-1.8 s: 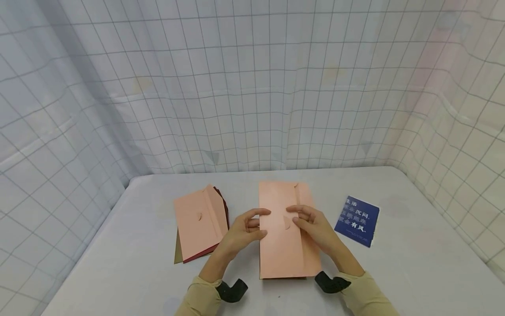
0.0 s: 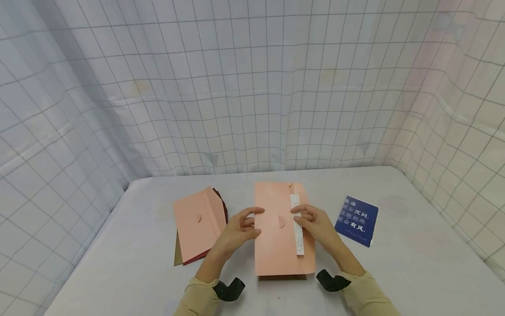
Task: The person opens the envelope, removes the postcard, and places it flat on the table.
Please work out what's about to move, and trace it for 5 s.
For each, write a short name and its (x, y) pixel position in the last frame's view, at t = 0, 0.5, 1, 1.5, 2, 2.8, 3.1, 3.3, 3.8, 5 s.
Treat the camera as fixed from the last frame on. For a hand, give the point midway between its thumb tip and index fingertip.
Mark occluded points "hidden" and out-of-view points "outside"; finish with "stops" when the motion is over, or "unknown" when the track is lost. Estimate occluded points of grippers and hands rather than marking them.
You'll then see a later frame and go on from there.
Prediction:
pink envelope: (282, 228) (279, 227) (277, 226) (275, 224) (274, 223) (271, 221) (269, 220) (269, 220) (266, 219) (252, 215)
white postcard with black Chinese characters: (297, 225) (296, 223) (296, 221) (294, 220) (294, 219) (294, 218) (295, 217) (295, 217) (296, 216) (305, 210)
left hand: (255, 221) (252, 219) (251, 218) (248, 217) (247, 216) (244, 215) (243, 214) (243, 214) (238, 212) (224, 208)
right hand: (284, 214) (287, 213) (289, 212) (291, 210) (292, 210) (295, 208) (296, 208) (296, 208) (297, 207) (309, 201)

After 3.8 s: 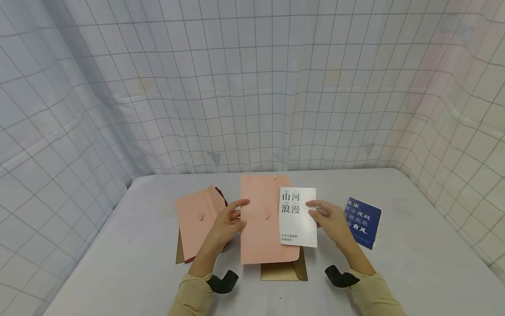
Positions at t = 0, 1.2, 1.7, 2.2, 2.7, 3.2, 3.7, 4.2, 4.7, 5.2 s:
pink envelope: (267, 219) (254, 214) (245, 212) (235, 210) (227, 207) (217, 205) (208, 204) (197, 208) (194, 213) (192, 216)
white postcard with black Chinese characters: (298, 217) (307, 211) (314, 208) (324, 205) (332, 204) (342, 202) (349, 201) (354, 202) (357, 204) (365, 208)
left hand: (240, 212) (226, 207) (217, 205) (207, 203) (199, 202) (188, 202) (178, 201) (166, 206) (163, 211) (162, 212)
right hand: (300, 207) (311, 202) (318, 198) (328, 197) (337, 196) (346, 197) (352, 195) (357, 197) (361, 198) (368, 204)

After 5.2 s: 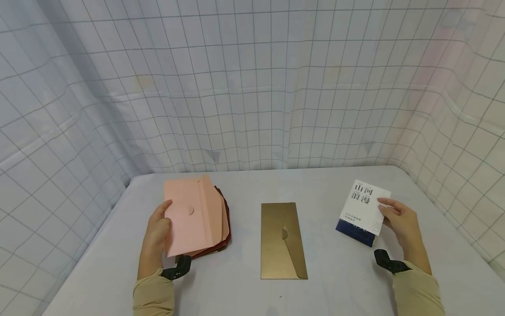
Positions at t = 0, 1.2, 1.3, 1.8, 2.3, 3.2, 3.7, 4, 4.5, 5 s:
white postcard with black Chinese characters: (365, 206) (362, 217) stops
left hand: (161, 212) (164, 215) (164, 215) (166, 214) (169, 212) (169, 211) (171, 208) (173, 206) (186, 205) (200, 204)
right hand: (368, 202) (367, 213) (366, 213) (370, 214) (375, 215) (379, 213) (377, 209) (372, 208) (366, 208) (355, 207)

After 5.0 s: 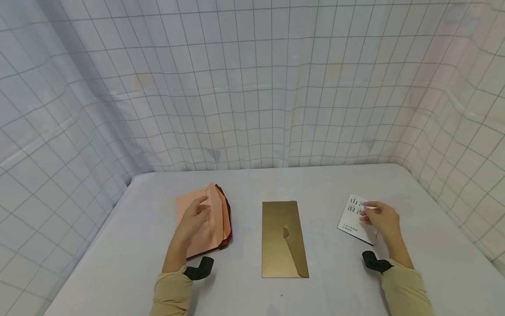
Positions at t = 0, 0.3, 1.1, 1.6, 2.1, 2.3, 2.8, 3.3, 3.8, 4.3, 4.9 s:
left hand: (201, 203) (210, 203) (237, 212) (246, 218) (250, 220) stops
right hand: (357, 206) (353, 206) (342, 204) (328, 206) (318, 211) (313, 213) (305, 217) (301, 219) (300, 219) (293, 222) (291, 220)

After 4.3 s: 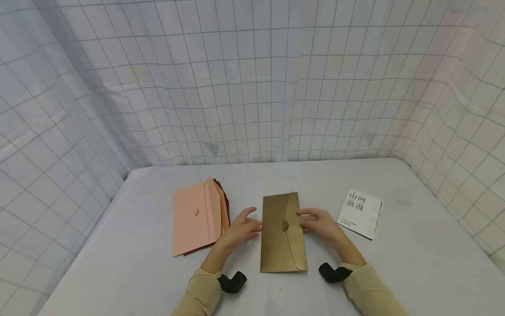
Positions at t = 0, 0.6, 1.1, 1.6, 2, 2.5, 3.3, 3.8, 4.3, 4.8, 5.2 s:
gold envelope: (282, 232) (283, 230) (280, 229) (277, 229) (277, 227) (276, 225) (276, 224) (275, 223) (273, 220) (273, 216) (272, 214)
left hand: (251, 215) (251, 216) (255, 217) (258, 217) (257, 216) (258, 213) (258, 212) (256, 211) (252, 209) (249, 206) (246, 204)
right hand: (292, 217) (290, 216) (288, 214) (285, 215) (285, 213) (278, 213) (277, 215) (278, 211) (283, 204) (290, 195) (296, 190)

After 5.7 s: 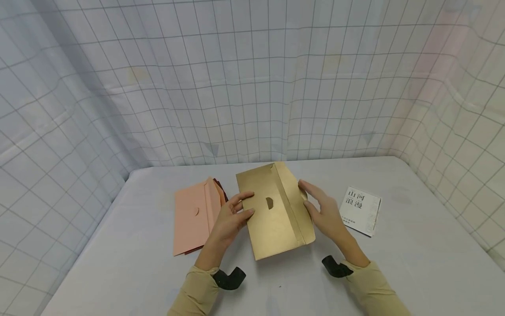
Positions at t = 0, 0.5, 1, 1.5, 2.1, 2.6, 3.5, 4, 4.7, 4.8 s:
gold envelope: (272, 211) (273, 212) (275, 214) (278, 217) (282, 220) (284, 222) (286, 225) stops
left hand: (245, 202) (247, 203) (249, 204) (253, 206) (257, 209) (259, 210) (262, 212) stops
right hand: (294, 191) (291, 197) (289, 201) (286, 203) (285, 205) (284, 204) (282, 210) stops

